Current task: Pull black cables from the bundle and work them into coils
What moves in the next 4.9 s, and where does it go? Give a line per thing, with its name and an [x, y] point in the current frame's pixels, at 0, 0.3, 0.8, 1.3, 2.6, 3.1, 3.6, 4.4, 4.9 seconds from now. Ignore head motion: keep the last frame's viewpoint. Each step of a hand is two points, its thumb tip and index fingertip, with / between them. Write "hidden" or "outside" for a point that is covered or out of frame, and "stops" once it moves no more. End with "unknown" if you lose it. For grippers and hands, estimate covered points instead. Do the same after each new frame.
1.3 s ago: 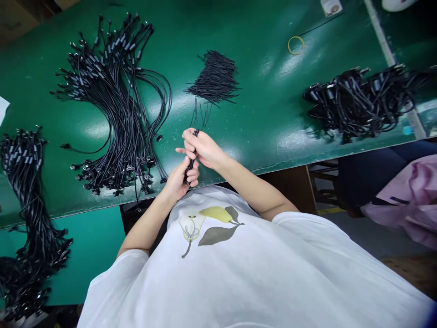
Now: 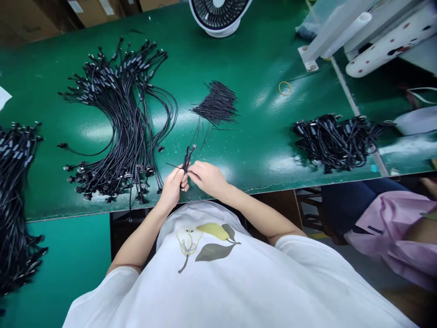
black cable: [186, 164] [180, 179] [172, 197] [174, 195] [186, 165] [193, 168] [203, 168] [219, 158] [226, 159]
black twist tie: [179, 168] hidden hidden hidden [184, 163] [191, 167] [199, 168] [209, 160] hidden
left hand: [187, 169]/[190, 165] [187, 171]/[191, 169] [190, 181]/[188, 182] [191, 174]/[186, 179] [189, 176]/[188, 167] [189, 178]/[194, 170] [199, 178]/[202, 169] [210, 181]/[205, 173] [214, 181]/[207, 175]
right hand: [188, 174]/[186, 176] [189, 179]/[182, 178] [190, 186]/[191, 183] [193, 180]/[195, 179] [188, 169]/[194, 176] [203, 158]/[200, 161] [202, 149]/[200, 153] [205, 163]/[204, 160] [212, 156]/[208, 159]

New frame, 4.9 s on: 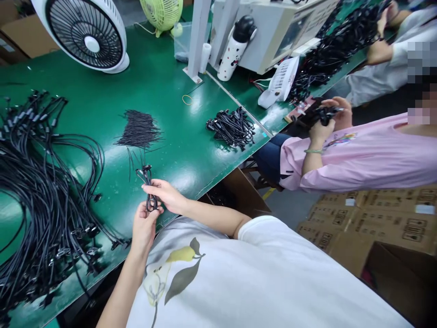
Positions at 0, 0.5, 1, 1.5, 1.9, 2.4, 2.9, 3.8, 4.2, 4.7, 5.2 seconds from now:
black cable: [150, 189] [198, 145] [200, 138] [204, 144] stops
black cable: hidden hidden hidden [73, 190] [70, 197] [43, 219] [21, 176] [42, 188] [13, 189] [26, 177] outside
left hand: [159, 207]/[153, 203] [139, 216]/[137, 207] [98, 215]/[86, 209] [91, 208]/[82, 197] [83, 235]/[91, 228] [27, 306]/[52, 295] outside [82, 232]/[85, 227] [38, 231]/[56, 224] [37, 262]/[50, 263] [34, 283]/[56, 277]
right hand: [143, 187]/[145, 190] [199, 151]/[198, 144] [195, 138]/[197, 136] [141, 176]/[139, 175] [77, 192]/[78, 191] [63, 204]/[66, 202] [18, 172]/[26, 169] [44, 174]/[45, 173] outside [24, 148]/[30, 147] outside/[8, 132]

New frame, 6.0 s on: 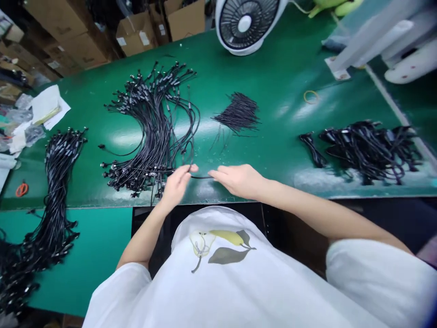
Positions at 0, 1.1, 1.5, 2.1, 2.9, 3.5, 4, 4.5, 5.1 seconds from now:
black cable: [203, 178] [195, 184] [195, 165] [201, 173] [210, 181] [217, 183] [219, 180] [205, 165] [209, 168]
black twist tie: hidden hidden hidden hidden hidden hidden hidden [254, 138] [204, 168]
left hand: [187, 171]/[192, 169] [184, 165]/[190, 170] [184, 166]/[191, 172] [199, 176]/[197, 192] [216, 189]/[214, 190] [223, 183]/[222, 189] [222, 177]/[223, 185] [206, 168]/[205, 174] [209, 171]/[212, 169]
right hand: [220, 178]/[214, 176] [210, 191]/[214, 191] [203, 158]/[200, 160] [208, 150]/[201, 156] [201, 143]/[198, 156] [212, 144]/[210, 161] [223, 141]/[220, 155] [256, 138]/[256, 138] [212, 177]/[209, 179]

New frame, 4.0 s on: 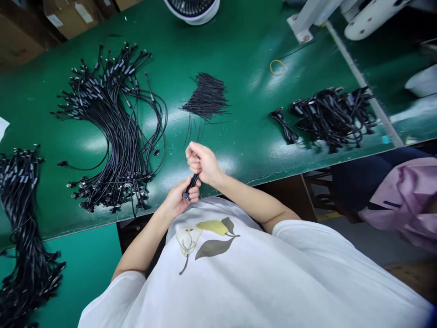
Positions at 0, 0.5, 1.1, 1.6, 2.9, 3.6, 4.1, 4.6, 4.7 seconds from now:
black cable: [193, 182] [175, 168] [181, 170] [181, 191] [171, 167] [174, 166] [182, 160] [292, 123] [288, 125]
black twist tie: hidden [225, 124] [177, 171] hidden hidden hidden hidden hidden hidden
left hand: [195, 178]/[199, 185] [177, 172]/[179, 177] [181, 174]/[185, 170] [184, 187]/[182, 192] [167, 170]/[186, 178] [178, 175]/[181, 162] [184, 172]/[183, 158] [143, 178]/[145, 177] [138, 178]/[141, 175]
right hand: [188, 140]/[189, 154] [227, 124]/[228, 123] [187, 178]/[185, 179] [184, 193]/[187, 189] [181, 168]/[184, 170] [177, 169]/[179, 176] [194, 166]/[195, 165] [295, 126]/[301, 124] [278, 127]/[290, 119]

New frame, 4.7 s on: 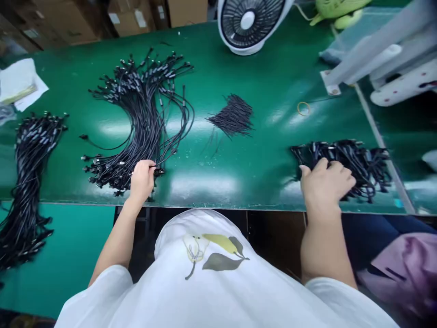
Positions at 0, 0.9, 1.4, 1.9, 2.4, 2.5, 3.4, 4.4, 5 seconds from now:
black cable: [158, 141] [178, 132] [201, 167] [195, 152] [190, 155] [185, 169] [193, 179] [196, 189] [195, 195]
left hand: [154, 167]/[157, 166] [132, 168]/[136, 172] [178, 180]/[184, 186] [141, 164]/[151, 166] [142, 170]/[150, 173] [156, 167]/[163, 162] [175, 167]/[179, 186] [193, 182]/[191, 195] [203, 205]/[202, 198]
right hand: [299, 159]/[311, 155] [237, 147]/[226, 145] [213, 163]/[214, 160] [239, 154]/[231, 150] [230, 166]/[228, 165] [208, 194]/[213, 194] [199, 167]/[195, 170] [193, 169]/[192, 170] [197, 171]/[191, 179]

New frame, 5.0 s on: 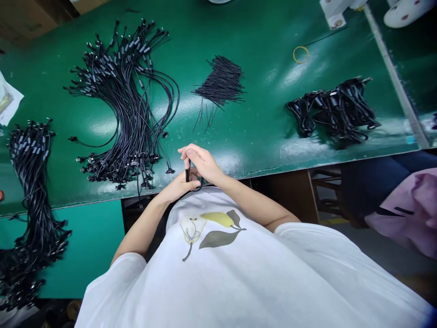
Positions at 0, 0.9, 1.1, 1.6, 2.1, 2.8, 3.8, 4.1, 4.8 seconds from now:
black cable: [191, 174] [200, 163] [198, 172] [207, 182] [198, 160] [181, 147] [202, 165] [182, 157] [187, 153]
left hand: [201, 182]/[200, 176] [199, 156]/[202, 170] [202, 159]/[205, 172] [211, 182]/[212, 186] [200, 155]/[201, 164] [180, 146]/[187, 150] [205, 162]/[206, 171] [185, 159]/[187, 166] [188, 155]/[187, 157]
right hand: [187, 148]/[184, 159] [195, 144]/[192, 145] [206, 163]/[199, 162] [210, 179]/[219, 178] [207, 157]/[200, 157] [189, 166]/[185, 166] [204, 163]/[205, 164] [221, 114]/[219, 115] [242, 96]/[239, 99]

